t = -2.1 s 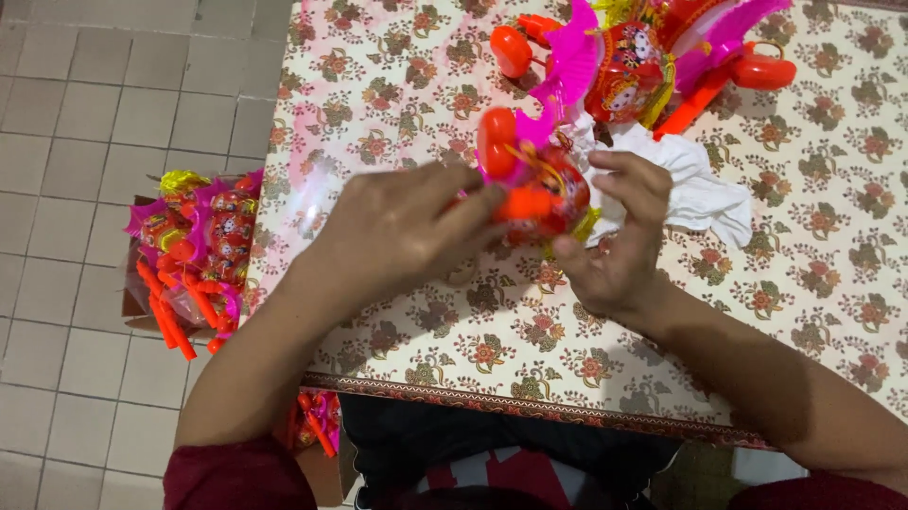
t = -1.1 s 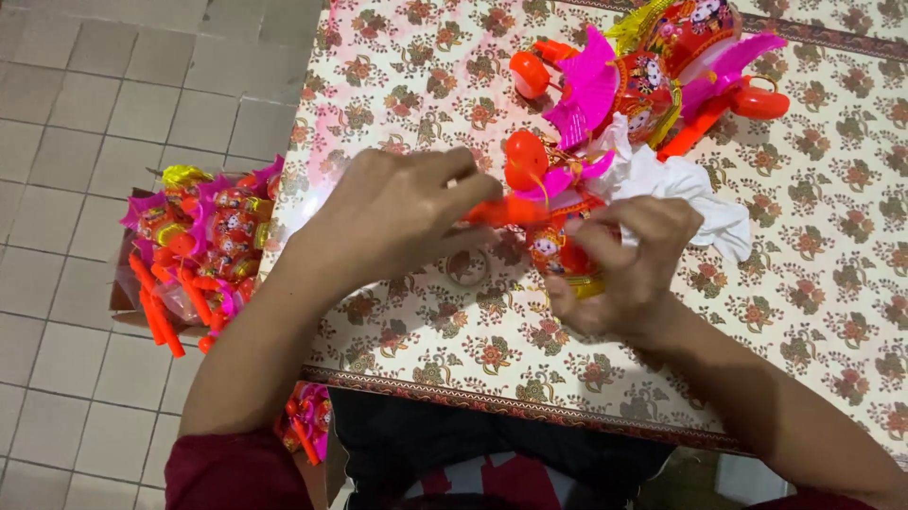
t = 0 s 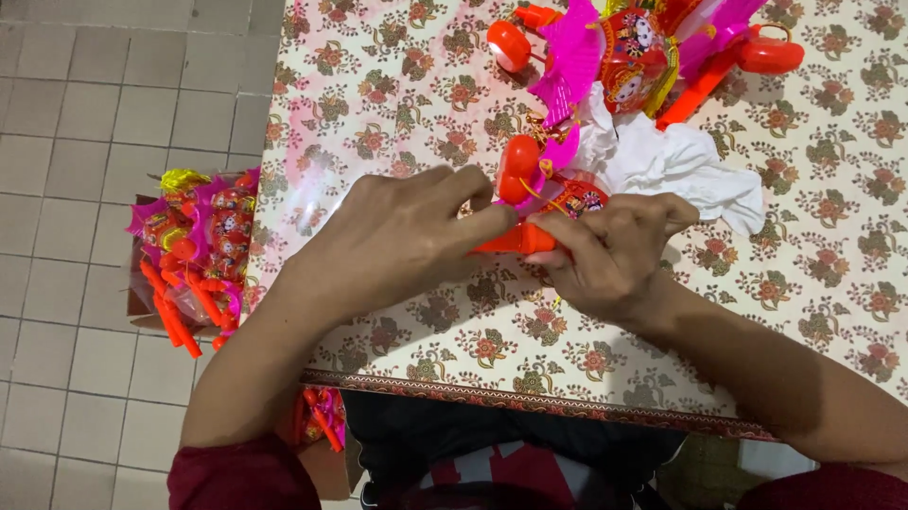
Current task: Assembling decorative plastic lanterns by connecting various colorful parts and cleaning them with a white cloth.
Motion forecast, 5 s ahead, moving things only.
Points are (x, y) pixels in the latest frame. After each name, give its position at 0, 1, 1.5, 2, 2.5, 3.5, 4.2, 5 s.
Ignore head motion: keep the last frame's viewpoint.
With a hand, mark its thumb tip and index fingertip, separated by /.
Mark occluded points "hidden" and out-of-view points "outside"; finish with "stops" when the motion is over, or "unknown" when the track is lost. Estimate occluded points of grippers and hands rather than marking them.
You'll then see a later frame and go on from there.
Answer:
red plastic lantern with pink roof and yellow fringe: (570, 201) (569, 199) (570, 200) (570, 202) (571, 201) (571, 203) (565, 210) (549, 201)
orange tube handle: (490, 241) (501, 232) (503, 238) (508, 238) (504, 236) (503, 237) (498, 246) (436, 164)
small orange handle cap: (536, 238) (539, 231) (541, 237) (539, 238) (538, 235) (533, 238) (529, 245) (506, 231)
left hand: (486, 249)/(496, 214) (512, 245)/(508, 205) (497, 231)/(516, 211) (492, 238)/(534, 201) (507, 241)/(506, 211) (495, 236)/(510, 213) (507, 253)/(482, 261) (440, 176)/(476, 158)
right hand: (534, 266)/(544, 216) (543, 239)/(547, 208) (537, 249)/(544, 211) (541, 246)/(545, 217) (537, 244)/(544, 212) (557, 233)/(544, 220) (554, 235)/(538, 231) (511, 222)/(512, 219)

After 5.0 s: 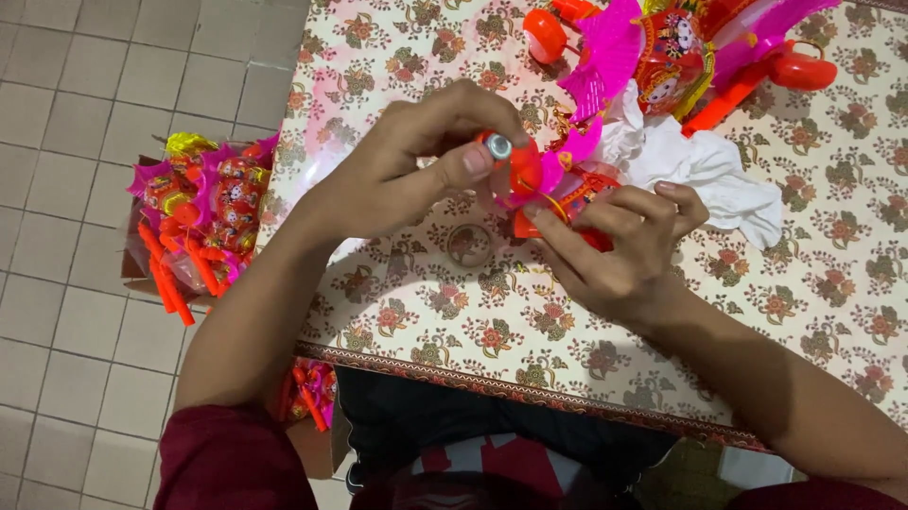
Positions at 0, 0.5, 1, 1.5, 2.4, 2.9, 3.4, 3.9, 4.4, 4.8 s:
red plastic lantern with pink roof and yellow fringe: (576, 195) (573, 189) (550, 162) (510, 92) (519, 86) stops
orange tube handle: (482, 143) (437, 116) (361, 76) (413, 163) (431, 153) (420, 162) (476, 163) (371, 29) (400, 249) (343, 209)
small orange handle cap: (528, 222) (527, 214) (505, 202) (467, 198) (404, 190) stops
blue and white battery: (498, 146) (460, 117) (393, 73) (455, 173) (526, 177) (472, 243) (471, 252) stops
blue and white battery: hidden hidden hidden hidden hidden hidden hidden (496, 214) (480, 238) (470, 248)
left hand: (487, 155)/(522, 141) (451, 124)/(473, 110) (367, 86)/(404, 63) (442, 203)/(444, 172) (455, 194)/(468, 172) (438, 200)/(462, 173) (481, 213)/(507, 171) (364, 61)/(369, 58) (415, 232)/(413, 191) (336, 292)/(365, 160)
right hand: (534, 214)/(538, 211) (535, 213)/(536, 200) (517, 192)/(515, 179) (476, 141)/(468, 127) (554, 185)/(552, 170) (493, 252)/(486, 239) (490, 208)/(484, 207) (529, 214)/(521, 212) (502, 244)/(510, 233) (497, 233)/(498, 223)

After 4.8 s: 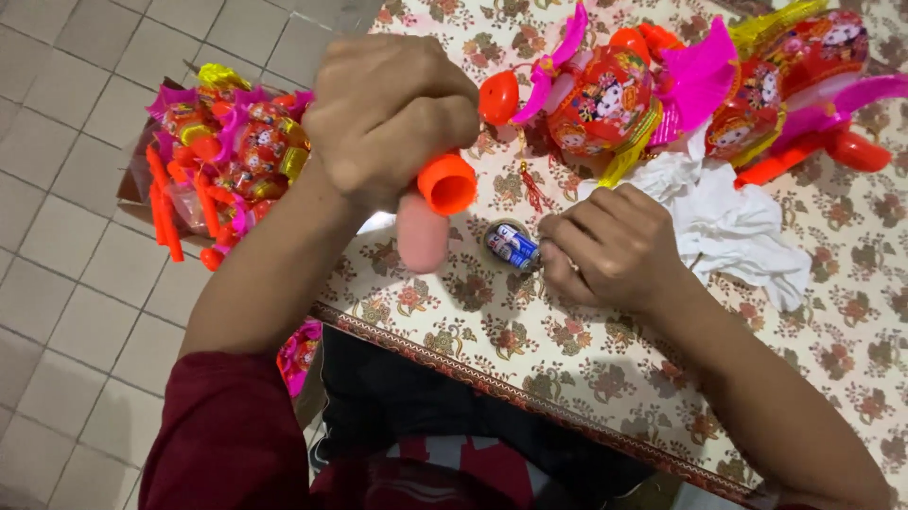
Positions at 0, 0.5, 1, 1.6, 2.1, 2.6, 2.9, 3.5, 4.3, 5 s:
orange tube handle: (444, 177) (495, 78) (447, 139) (412, 186) (413, 187) (414, 191) (437, 183) (425, 174) (425, 159) (434, 160)
small orange handle cap: (460, 176) (457, 176) (480, 185) (474, 179) (469, 181) (468, 188) (478, 184) (485, 181) (497, 171) (498, 167)
left hand: (426, 258)/(469, 134) (511, 125)/(487, 73) (460, 141)/(440, 151) (443, 197)/(450, 170) (445, 190)/(453, 169) (447, 194)/(455, 172) (450, 196)/(459, 168) (426, 161)/(420, 149) (421, 155)/(415, 142) (445, 176)/(431, 130)
right hand: (546, 241)/(545, 231) (500, 193)/(445, 180) (471, 204)/(486, 164) (472, 186)/(479, 167) (477, 185)/(480, 174) (474, 196)/(473, 181) (470, 195)/(475, 170) (469, 199)/(481, 171) (479, 191)/(498, 159) (485, 184)/(498, 150)

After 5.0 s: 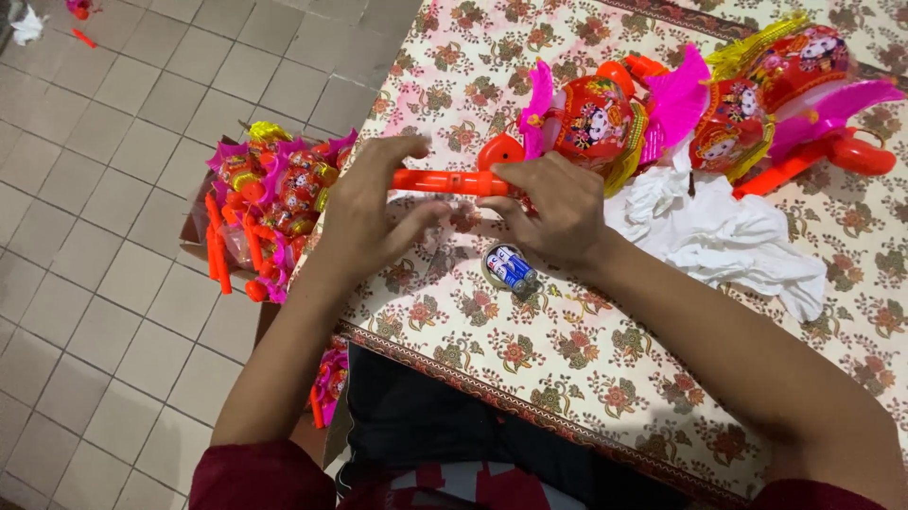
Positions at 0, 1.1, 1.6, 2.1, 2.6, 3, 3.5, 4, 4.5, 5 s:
red plastic lantern with pink roof and yellow fringe: (587, 120) (582, 129) (582, 123) (574, 129) (539, 81) (550, 66) (550, 122) (537, 105) (511, 92) (508, 77)
orange tube handle: (433, 181) (403, 151) (439, 208) (397, 151) (402, 143) (480, 88) (486, 118) (477, 108) (465, 132) (441, 115)
small orange handle cap: (491, 184) (432, 135) (477, 207) (420, 130) (387, 92) (451, 26) (468, 62) (450, 41) (428, 62) (405, 83)
white cloth: (719, 237) (719, 237) (719, 237) (719, 237) (719, 237) (719, 237) (704, 228) (644, 224) (631, 226) (631, 218)
left hand: (444, 195)/(430, 156) (421, 170)/(408, 133) (459, 217)/(458, 189) (399, 163)/(392, 162) (439, 151)/(425, 114) (508, 82)/(511, 68) (513, 125)/(517, 91) (504, 117)/(509, 74) (487, 123)/(506, 57) (444, 84)/(484, 69)
right hand: (479, 200)/(490, 170) (556, 149)/(555, 118) (477, 223)/(481, 185) (551, 134)/(553, 70) (510, 120)/(569, 37) (614, 157)/(631, 93) (648, 238)/(658, 224) (662, 256)/(672, 242) (610, 268)/(606, 240) (598, 265)/(598, 214)

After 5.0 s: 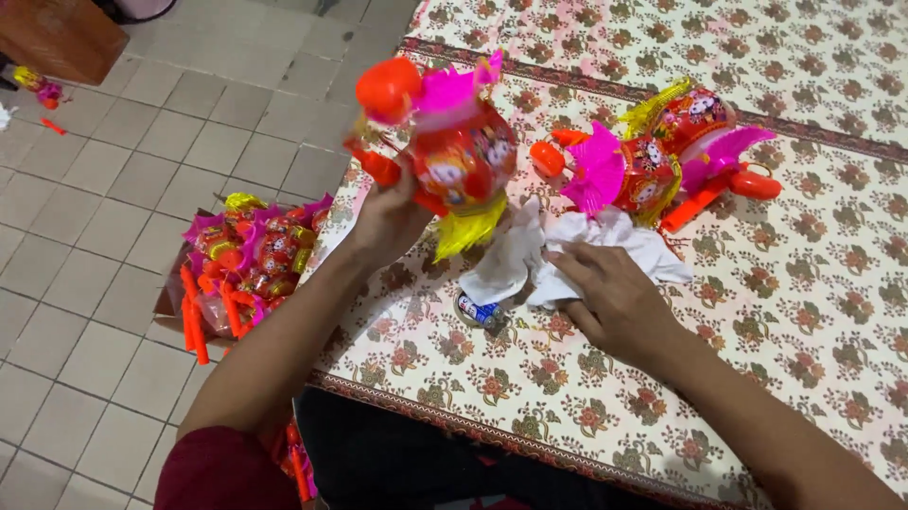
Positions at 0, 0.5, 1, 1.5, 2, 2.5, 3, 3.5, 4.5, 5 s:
red plastic lantern with pink roof and yellow fringe: (458, 149) (473, 170) (483, 170) (463, 150) (460, 113) (527, 191) (509, 173) (551, 189) (577, 206) (567, 222)
orange tube handle: (404, 184) (400, 198) (420, 194) (397, 203) (403, 157) (472, 220) (448, 200) (485, 223) (493, 250) (494, 258)
small orange handle cap: (372, 162) (384, 192) (401, 168) (384, 206) (376, 138) (449, 205) (423, 170) (477, 224) (488, 258) (490, 265)
white cloth: (575, 255) (572, 267) (575, 315) (585, 271) (578, 302) (594, 218) (554, 246) (585, 241) (623, 244) (623, 279)
left hand: (404, 160)/(437, 145) (430, 187)/(437, 154) (418, 163)/(467, 155) (438, 186)/(435, 130) (406, 123)/(439, 98) (501, 198)/(521, 153) (457, 163)/(486, 138) (530, 229)/(527, 173) (534, 270)/(540, 211) (538, 276)/(553, 201)
right hand: (555, 298)/(548, 255) (561, 306)/(579, 287) (587, 290)/(598, 283) (558, 298)/(557, 270) (576, 290)/(570, 260) (585, 234)/(605, 218) (557, 240)/(557, 228) (555, 255)/(574, 229) (582, 268)/(605, 245) (627, 276)/(647, 255)

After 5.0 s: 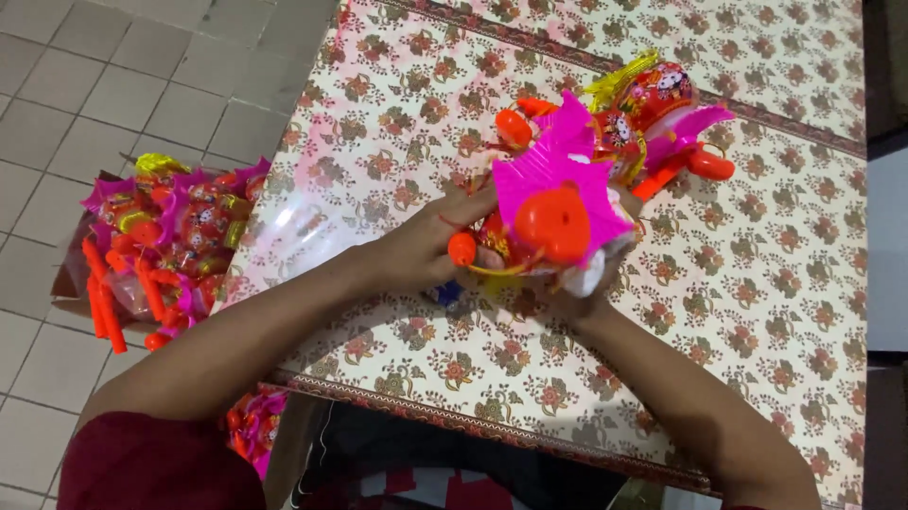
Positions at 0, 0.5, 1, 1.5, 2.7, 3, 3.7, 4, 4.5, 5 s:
red plastic lantern with pink roof and yellow fringe: (546, 205) (555, 200) (553, 220) (530, 217) (474, 132) (517, 150) (517, 195) (517, 204) (517, 234) (524, 223)
orange tube handle: (465, 244) (473, 246) (462, 243) (457, 261) (429, 186) (451, 209) (451, 258) (443, 268) (461, 266) (457, 271)
small orange handle cap: (461, 251) (470, 254) (454, 254) (453, 272) (421, 185) (452, 219) (456, 277) (444, 292) (470, 306) (466, 300)
white cloth: (593, 262) (603, 241) (617, 250) (586, 261) (473, 237) (490, 254) (574, 215) (596, 232) (571, 257) (603, 223)
left hand: (514, 264)/(531, 182) (517, 268)/(522, 162) (507, 263)/(524, 182) (499, 237)/(510, 175) (479, 186)/(456, 101) (499, 206)/(487, 118) (504, 246)/(541, 198) (487, 266)/(535, 216) (532, 246)/(548, 167) (497, 281)/(555, 227)
right hand: (593, 257)/(613, 236) (584, 289)/(608, 265) (563, 261)/(601, 221) (539, 247)/(604, 207) (484, 254)/(474, 231) (539, 235)/(517, 242) (573, 221)/(593, 194) (567, 240)/(621, 195) (581, 254)/(585, 211) (597, 215)/(627, 189)

